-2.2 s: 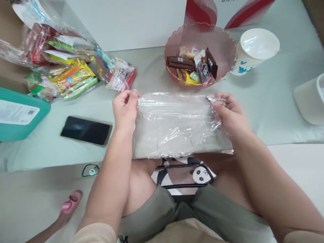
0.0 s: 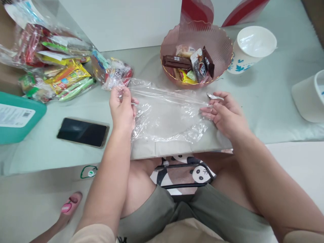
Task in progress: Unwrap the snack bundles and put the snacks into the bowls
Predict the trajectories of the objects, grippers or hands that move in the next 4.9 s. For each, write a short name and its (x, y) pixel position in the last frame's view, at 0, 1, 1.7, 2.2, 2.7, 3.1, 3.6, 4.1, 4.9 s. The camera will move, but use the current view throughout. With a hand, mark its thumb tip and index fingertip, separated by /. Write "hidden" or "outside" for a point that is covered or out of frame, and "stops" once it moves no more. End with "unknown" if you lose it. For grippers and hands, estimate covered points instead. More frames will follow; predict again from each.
clear plastic wrap sheet: (170, 113) (168, 115) (169, 116) (176, 111) (182, 109) (178, 109) (181, 112) (180, 115) (177, 106)
left hand: (132, 85)/(126, 92) (123, 81)/(119, 91) (149, 91)/(138, 95) (154, 104)/(150, 100) (148, 98)/(144, 96) (144, 97)/(140, 98) (144, 101)/(138, 104) (141, 94)/(140, 102) (141, 90)/(133, 88)
right hand: (208, 105)/(212, 96) (206, 126)/(205, 106) (200, 114)/(197, 103) (210, 108)/(211, 100) (217, 100)/(219, 101) (217, 111)/(217, 116) (219, 108)/(223, 117) (220, 112)/(215, 116) (212, 108)/(219, 99)

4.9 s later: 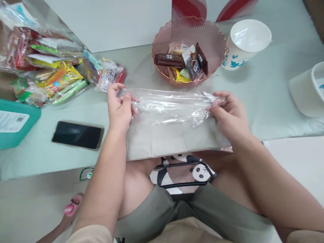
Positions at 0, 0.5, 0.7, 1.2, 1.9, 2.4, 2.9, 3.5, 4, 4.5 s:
clear plastic wrap sheet: (171, 106) (172, 108) (169, 104) (174, 106) (179, 106) (176, 113) (174, 110) (176, 108) (164, 113) (174, 125)
left hand: (133, 90)/(125, 89) (131, 87)/(123, 85) (130, 86)/(122, 83) (140, 90)/(132, 89) (142, 100)/(134, 99) (147, 104)/(140, 106) (148, 105)/(138, 101) (143, 105)/(138, 102) (145, 96)/(128, 87) unknown
right hand: (207, 107)/(213, 97) (202, 108)/(207, 97) (205, 103)/(209, 98) (202, 109)/(205, 107) (210, 111)/(212, 102) (208, 105)/(209, 117) (200, 112)/(208, 111) (204, 106)/(207, 105) (190, 138)/(189, 127) (197, 157)/(200, 163)

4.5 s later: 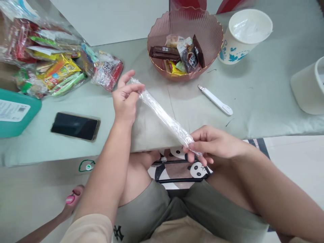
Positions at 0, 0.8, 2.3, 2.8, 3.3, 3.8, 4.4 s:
clear plastic wrap sheet: (165, 117) (206, 107) (164, 108) (194, 106) (182, 125) (180, 112) (181, 105)
right hand: (184, 149)/(189, 156) (237, 85)/(221, 84) (185, 133)/(180, 140) (196, 115)/(183, 102) (188, 130)/(188, 142) (182, 118)/(185, 133) (210, 85)/(204, 94)

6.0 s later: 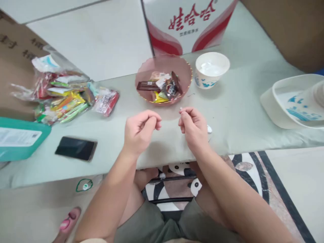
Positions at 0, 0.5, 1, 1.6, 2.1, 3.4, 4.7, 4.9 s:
white utility knife: (208, 128) (208, 128) (208, 128) (208, 128) (208, 128) (167, 126) (164, 155) (166, 160)
bundle of red, brown and yellow snack bars: (107, 103) (103, 104) (114, 107) (145, 130) (145, 133) (159, 133) stops
clear plastic wrap of the snack bar bundle: (106, 101) (103, 103) (113, 105) (145, 127) (145, 133) (159, 133) stops
left hand: (155, 119)/(161, 124) (110, 117)/(102, 108) (115, 119)/(105, 119) (144, 147)/(133, 118) (149, 145)/(144, 120) (162, 141)/(154, 130) stops
right hand: (180, 111)/(180, 116) (130, 138)/(131, 136) (131, 142)/(132, 140) (146, 140)/(149, 125) (147, 149)/(145, 137) (157, 128)/(159, 118) (159, 149)/(161, 149) (163, 153)/(163, 152)

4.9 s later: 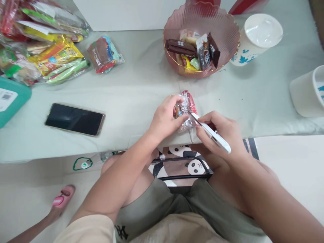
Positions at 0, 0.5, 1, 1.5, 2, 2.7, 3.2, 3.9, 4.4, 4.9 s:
white utility knife: (211, 133) (215, 152) (254, 117) (223, 100) stops
bundle of red, brown and yellow snack bars: (185, 109) (186, 109) (186, 110) (184, 111) (187, 107) (175, 99) (171, 97) (185, 119) (182, 102) (176, 99)
clear plastic wrap of the snack bar bundle: (185, 109) (186, 109) (186, 110) (184, 111) (187, 107) (176, 102) (173, 102) (175, 132) (180, 92) (176, 91)
left hand: (188, 116)/(184, 105) (184, 116)/(182, 103) (184, 115)/(188, 107) (181, 116)/(183, 113) (184, 116)/(179, 98) (178, 96)/(173, 93) (167, 87)/(165, 90) (193, 109)/(185, 112) (184, 100)/(178, 96) (177, 93)/(174, 92)
right hand: (199, 127)/(199, 126) (202, 143)/(202, 140) (233, 109)/(235, 105) (227, 103)/(219, 96) (186, 114)/(185, 108) (183, 120)/(184, 109) (187, 127)/(184, 130) (201, 98)/(200, 102) (208, 96)/(206, 92) (186, 110)/(191, 107)

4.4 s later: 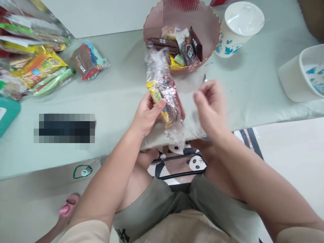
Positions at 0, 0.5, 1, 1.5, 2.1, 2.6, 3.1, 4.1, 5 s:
bundle of red, brown and yellow snack bars: (167, 101) (161, 99) (165, 99) (165, 107) (165, 112) (167, 100) (169, 98) (156, 97) (147, 94)
clear plastic wrap of the snack bar bundle: (164, 91) (160, 91) (163, 93) (165, 108) (162, 108) (169, 82) (183, 89) (176, 101) (173, 104)
left hand: (167, 99)/(164, 96) (160, 93)/(159, 92) (158, 92)/(160, 97) (152, 92)/(141, 79) (123, 70)/(134, 84) (171, 95)/(166, 79) (175, 103)/(159, 79) (152, 98)/(145, 80) (151, 109)/(152, 100)
right hand: (191, 92)/(191, 88) (173, 109)/(178, 105) (175, 105)/(172, 98) (171, 118)/(169, 110) (179, 115)/(175, 113) (174, 111)/(181, 101) (177, 100)/(183, 109) (185, 101)/(194, 86) (188, 102)/(195, 88)

